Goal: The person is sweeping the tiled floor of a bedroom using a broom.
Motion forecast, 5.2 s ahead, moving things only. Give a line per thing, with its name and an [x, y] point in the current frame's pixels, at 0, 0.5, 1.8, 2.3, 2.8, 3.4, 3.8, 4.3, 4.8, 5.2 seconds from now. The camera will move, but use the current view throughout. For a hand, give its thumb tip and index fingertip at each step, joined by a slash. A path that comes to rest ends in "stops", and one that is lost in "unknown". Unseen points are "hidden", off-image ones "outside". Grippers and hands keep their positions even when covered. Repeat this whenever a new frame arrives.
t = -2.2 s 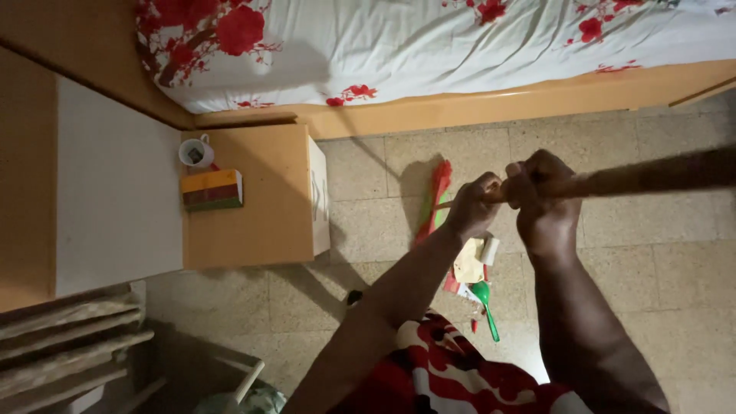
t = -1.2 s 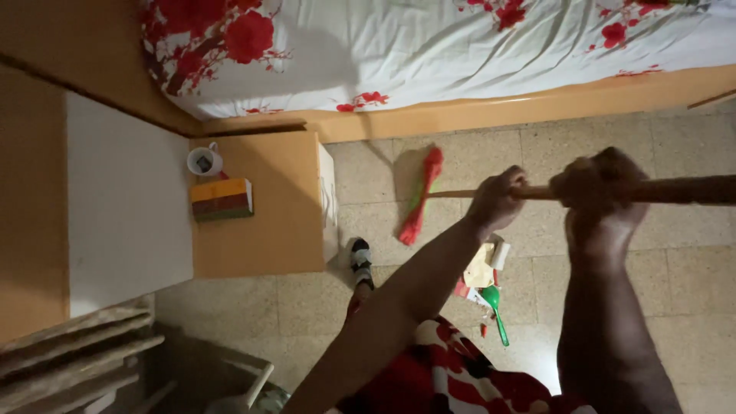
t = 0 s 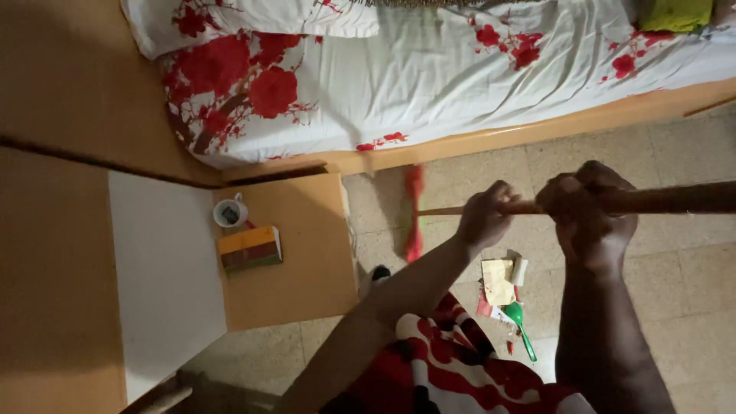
red broom with wooden handle: [523, 207] [463, 158] [462, 117] [406, 101] [345, 112] [424, 98] [527, 119] [510, 121] [604, 145] [606, 159]
left hand: [519, 200]/[511, 198] [451, 154]/[446, 151] [461, 115]/[446, 120] [421, 102]/[424, 104] [351, 111]/[344, 114] [432, 103]/[439, 98] [517, 140]/[507, 131] [488, 130]/[475, 130] [568, 153]/[564, 152] [571, 175]/[568, 164]
right hand: [599, 217]/[582, 199] [496, 117]/[514, 134] [483, 62]/[505, 81] [410, 46]/[414, 52] [335, 72]/[348, 76] [423, 37]/[436, 49] [571, 44]/[585, 72] [583, 51]/[575, 76] [698, 88]/[708, 113] [733, 117]/[715, 138]

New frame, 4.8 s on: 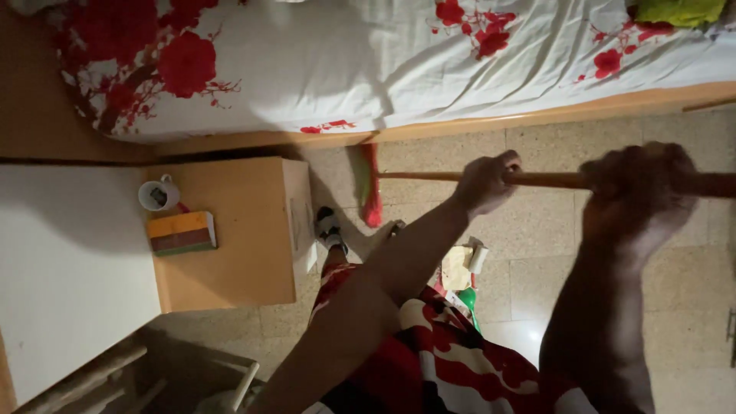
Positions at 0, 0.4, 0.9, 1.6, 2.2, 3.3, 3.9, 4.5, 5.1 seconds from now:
red broom with wooden handle: [546, 179] [538, 203] [523, 191] [530, 264] [545, 233] [441, 279] [584, 379] [531, 346] [531, 336]
left hand: [519, 171]/[515, 169] [513, 201]/[512, 189] [500, 186]/[494, 179] [509, 240]/[505, 234] [519, 216]/[519, 210] [432, 256]/[429, 251] [562, 329]/[559, 323] [502, 299]/[502, 298] [506, 283]/[500, 279]
right hand: [644, 148]/[649, 180] [658, 211]/[641, 222] [618, 174]/[617, 203] [643, 303]/[632, 299] [671, 251]/[659, 267] [488, 303]/[496, 330] outside [622, 409]/outside [626, 402]/[637, 411]

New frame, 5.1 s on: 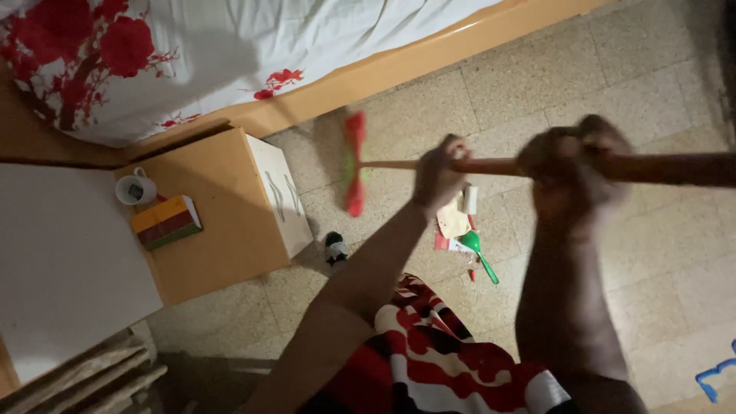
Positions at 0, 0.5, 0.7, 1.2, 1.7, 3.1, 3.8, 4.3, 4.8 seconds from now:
red broom with wooden handle: [492, 167] [506, 162] [524, 155] [425, 121] [485, 53] [635, 104] [601, 95] [548, 91] [526, 137]
left hand: [470, 152]/[464, 149] [483, 158]/[482, 154] [518, 147]/[511, 143] [416, 115]/[414, 112] [484, 73]/[482, 67] [593, 121]/[593, 112] [559, 123]/[557, 116] [517, 132]/[514, 127] [485, 128]/[472, 128]
right hand: [568, 145]/[577, 143] [570, 133]/[582, 161] [577, 121]/[590, 143] [462, 77]/[476, 100] outside/[532, 4] outside outside/[734, 47] [660, 23]/[632, 62] [567, 23]/[546, 55]

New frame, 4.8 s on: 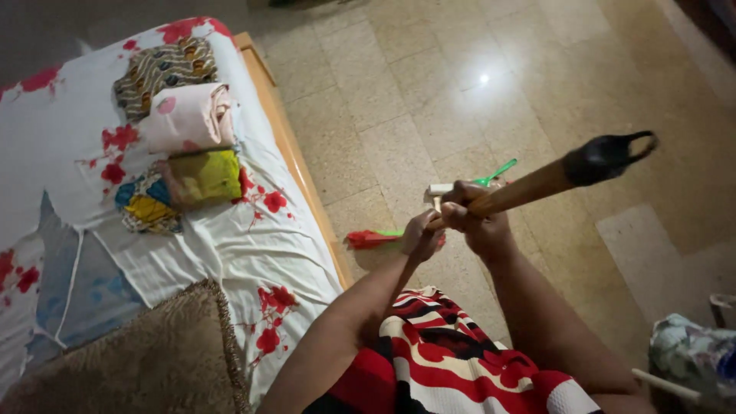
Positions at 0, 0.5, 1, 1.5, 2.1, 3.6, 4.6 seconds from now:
red broom with wooden handle: [489, 205] [523, 254] [614, 310] [634, 361] [591, 280] [556, 256] [540, 260]
left hand: [450, 221]/[443, 229] [466, 246]/[473, 248] [573, 291]/[574, 284] [594, 352]/[601, 342] [559, 277]/[564, 275] [531, 252]/[534, 249] [520, 249]/[521, 245]
right hand: [446, 206]/[461, 215] [487, 259]/[498, 266] [714, 325]/[734, 335] outside/[730, 399] [685, 276]/[680, 294] [645, 257]/[641, 259] [625, 267]/[620, 290]

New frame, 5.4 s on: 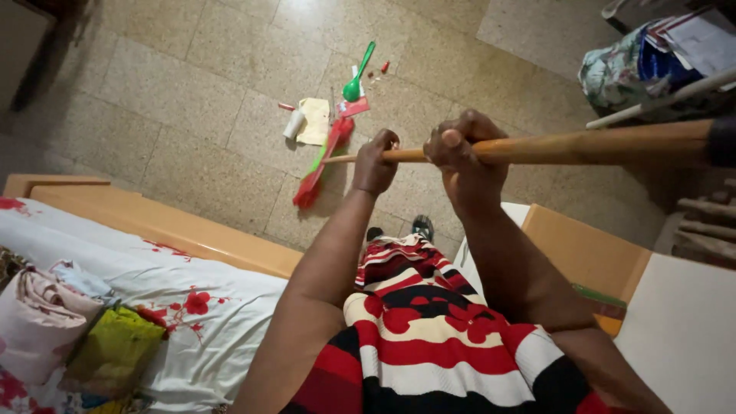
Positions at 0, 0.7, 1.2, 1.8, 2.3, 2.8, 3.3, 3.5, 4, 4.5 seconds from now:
red broom with wooden handle: [408, 155] [499, 142] [538, 118] [573, 90] [606, 68] [587, 89] [549, 18] [549, 35] [509, 7] outside
left hand: [399, 147]/[397, 145] [485, 146]/[486, 139] [499, 121]/[500, 113] [547, 107]/[548, 100] [551, 108]/[557, 90] [554, 114]/[551, 108] [502, 56]/[510, 45] [526, 58]/[525, 54] [494, 37]/[499, 34] [515, 34]/[513, 26]
right hand: [447, 134]/[462, 154] [554, 102]/[568, 116] [634, 76]/[643, 101] [639, 24]/[648, 44] [640, 27]/[646, 45] [662, 21]/[668, 44] outside outside outside outside

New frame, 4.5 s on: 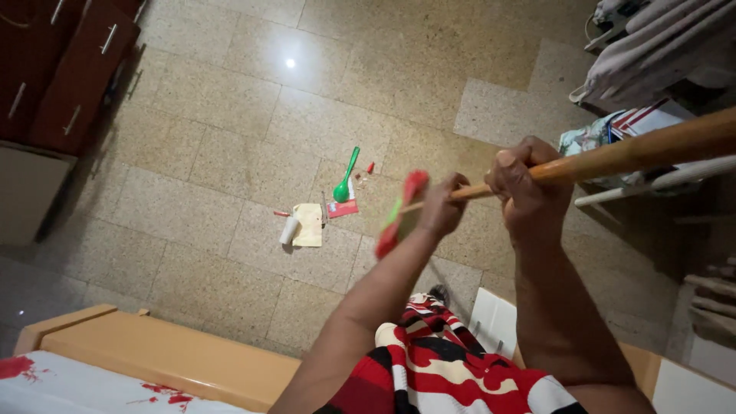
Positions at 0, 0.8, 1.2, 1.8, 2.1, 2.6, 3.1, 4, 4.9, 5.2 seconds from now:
red broom with wooden handle: [474, 192] [426, 179] [450, 191] [454, 178] [499, 169] [457, 142] [529, 124] [570, 106] [538, 78] [522, 74]
left hand: [468, 190]/[465, 184] [423, 178]/[422, 172] [464, 195]/[468, 188] [446, 172]/[445, 168] [497, 173]/[496, 170] [440, 144]/[438, 139] [520, 132]/[518, 129] [536, 114]/[532, 110] [517, 94]/[514, 93] [513, 92]/[512, 88]
right hand: [501, 160]/[510, 176] [445, 150]/[459, 166] [450, 153]/[463, 168] [484, 149]/[500, 166] [526, 129]/[537, 144] [488, 104]/[501, 117] [562, 71]/[577, 82] [645, 44]/[658, 66] [606, 0]/[610, 24] [559, 4]/[570, 17]

